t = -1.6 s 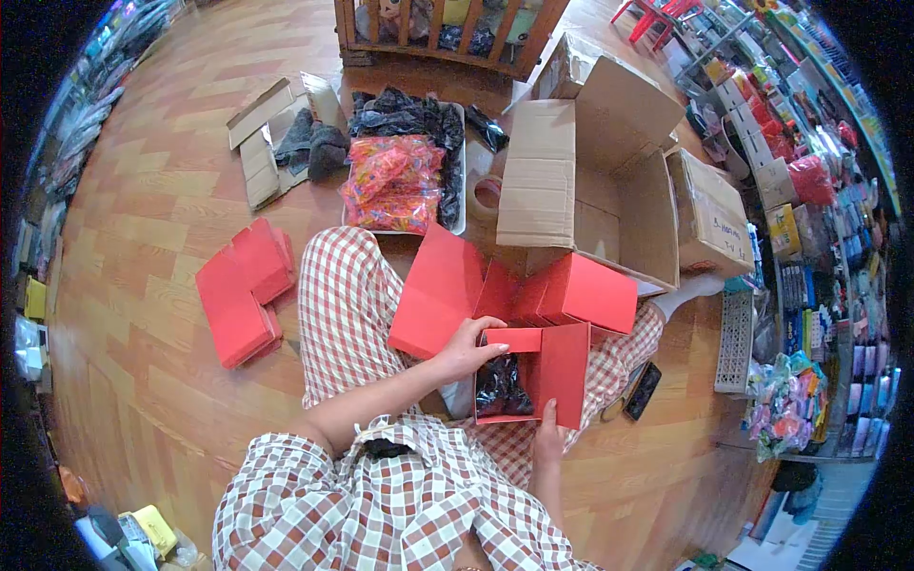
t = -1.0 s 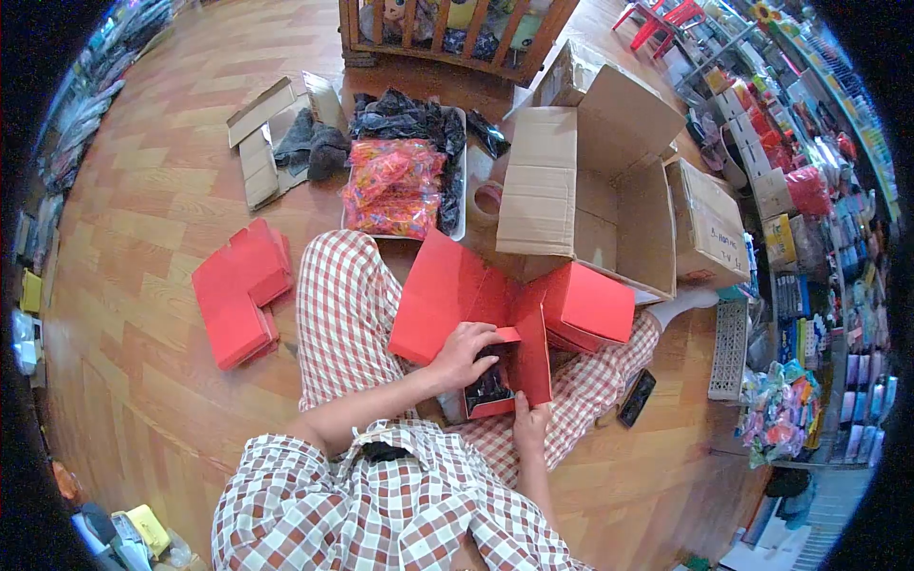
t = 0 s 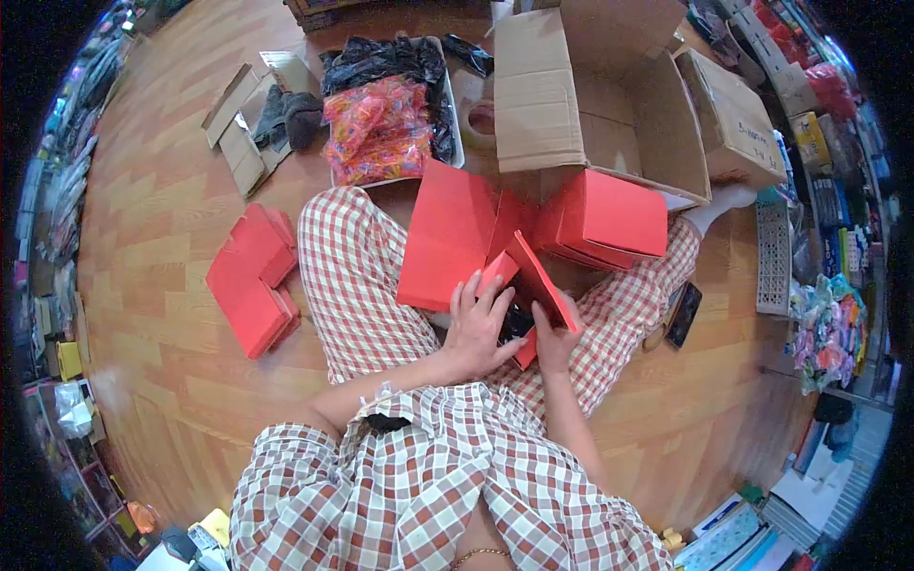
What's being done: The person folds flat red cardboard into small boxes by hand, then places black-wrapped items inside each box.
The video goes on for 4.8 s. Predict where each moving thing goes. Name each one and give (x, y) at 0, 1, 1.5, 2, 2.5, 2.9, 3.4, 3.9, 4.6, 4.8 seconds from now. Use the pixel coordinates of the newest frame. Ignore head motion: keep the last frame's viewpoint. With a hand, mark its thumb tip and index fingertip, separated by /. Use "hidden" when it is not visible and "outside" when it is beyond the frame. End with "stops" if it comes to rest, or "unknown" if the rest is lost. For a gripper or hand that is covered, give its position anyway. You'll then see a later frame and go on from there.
small red cardboard box with black-wrapped items: (523, 304) (508, 298) stops
left hand: (522, 345)/(508, 288) (497, 334)/(488, 274) (490, 304)/(512, 273) (470, 315)/(500, 295) (463, 312)/(491, 291) (465, 313)/(495, 292) (469, 310)/(494, 296) (462, 316)/(486, 301) stops
right hand: (535, 305)/(550, 289) (489, 331)/(512, 286) (501, 334)/(515, 293) (493, 341)/(503, 300) (492, 335)/(501, 297) (484, 345)/(501, 299) (488, 346)/(505, 297) (489, 346)/(501, 300) stops

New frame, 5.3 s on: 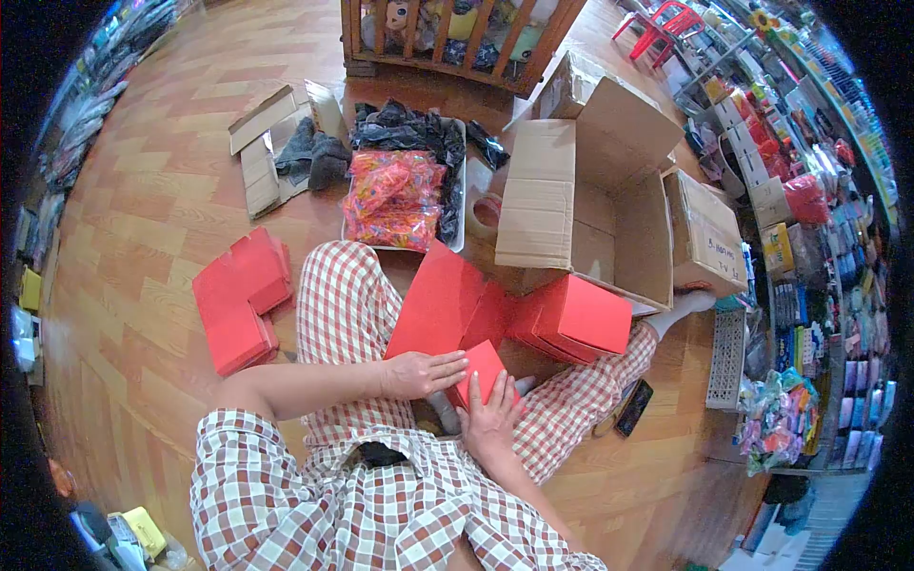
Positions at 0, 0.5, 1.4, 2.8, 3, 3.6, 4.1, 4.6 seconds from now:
small red cardboard box with black-wrapped items: (483, 375) (485, 376) (487, 376) (484, 379) (484, 376) (485, 378) (500, 385) (660, 448)
left hand: (437, 386)/(463, 372) (445, 386)/(469, 372) (441, 374)/(465, 362) (435, 381)/(446, 372) (433, 379)/(448, 372) (445, 379)/(451, 366) (452, 394)/(472, 365) (481, 370)/(496, 344)
right hand: (460, 411)/(477, 373) (456, 413)/(478, 374) (461, 407)/(480, 372) (460, 419)/(476, 373) (459, 417)/(476, 373) (456, 421)/(484, 380) (490, 431)/(529, 380) (641, 458)/(672, 471)

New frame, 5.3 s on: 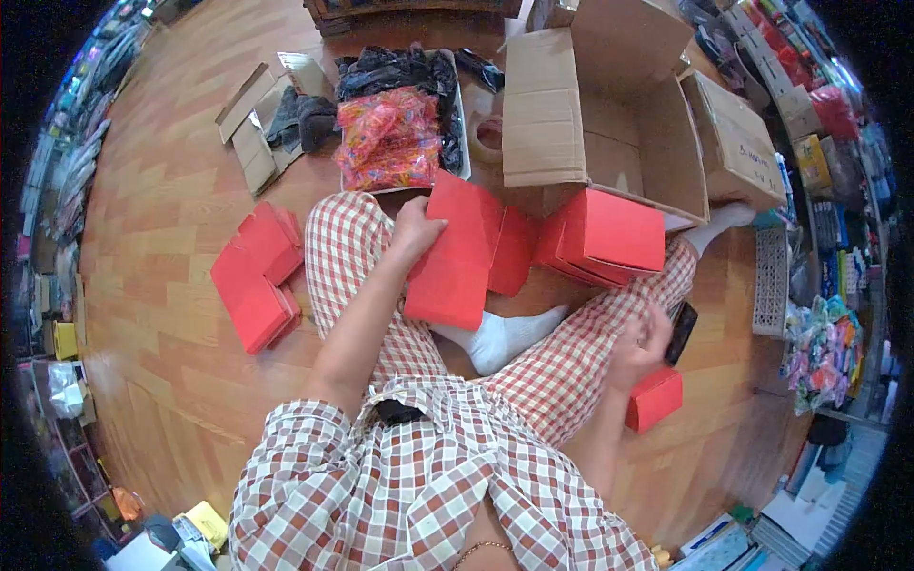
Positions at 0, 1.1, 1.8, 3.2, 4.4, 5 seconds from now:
larger red foldable cardboard box: (463, 253) (535, 286) (488, 277) (525, 338) (482, 255) (484, 291)
left hand: (444, 218)/(426, 200) (452, 239)/(468, 220) (446, 245)/(454, 249) (464, 215)/(507, 241) (459, 233)/(443, 185) (505, 250)/(532, 242)
right hand: (636, 316)/(651, 305) (613, 283)/(571, 250) (590, 264)/(557, 243) (549, 290)/(537, 284) (478, 345)/(521, 274) (580, 281)/(579, 235)

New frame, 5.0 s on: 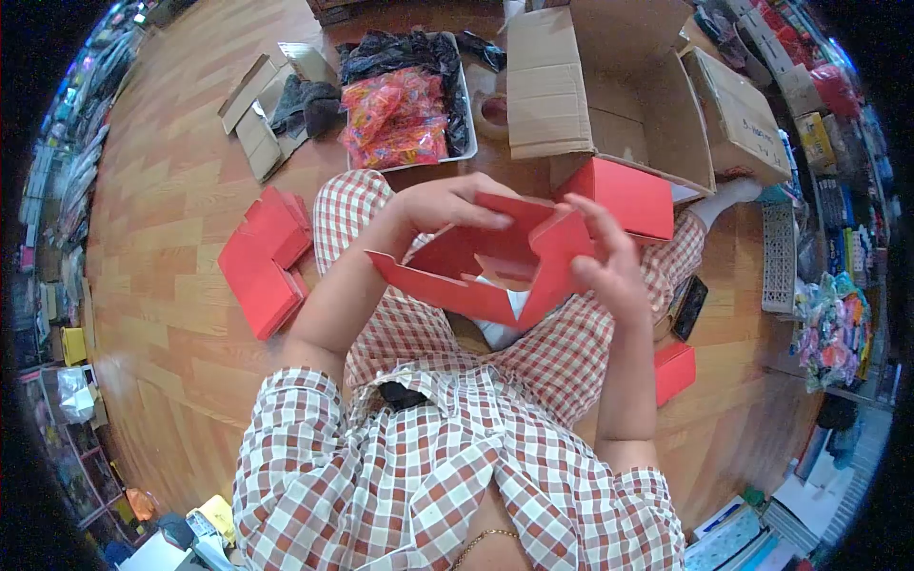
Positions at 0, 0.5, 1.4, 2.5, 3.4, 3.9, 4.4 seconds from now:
larger red foldable cardboard box: (488, 260) (511, 267) (521, 242) (518, 247) (509, 252) (509, 243) (515, 246)
left hand: (507, 216)/(535, 208) (543, 211)/(544, 210) (521, 246)/(448, 175) (509, 242)/(459, 176) (513, 214)/(463, 184) (505, 204)/(460, 182) (515, 219)/(465, 197)
right hand: (587, 244)/(583, 201) (579, 260)/(562, 248) (560, 278)/(567, 231) (533, 304)/(560, 228) (535, 276)/(533, 245) (522, 303)/(542, 253) (513, 279)/(535, 249)

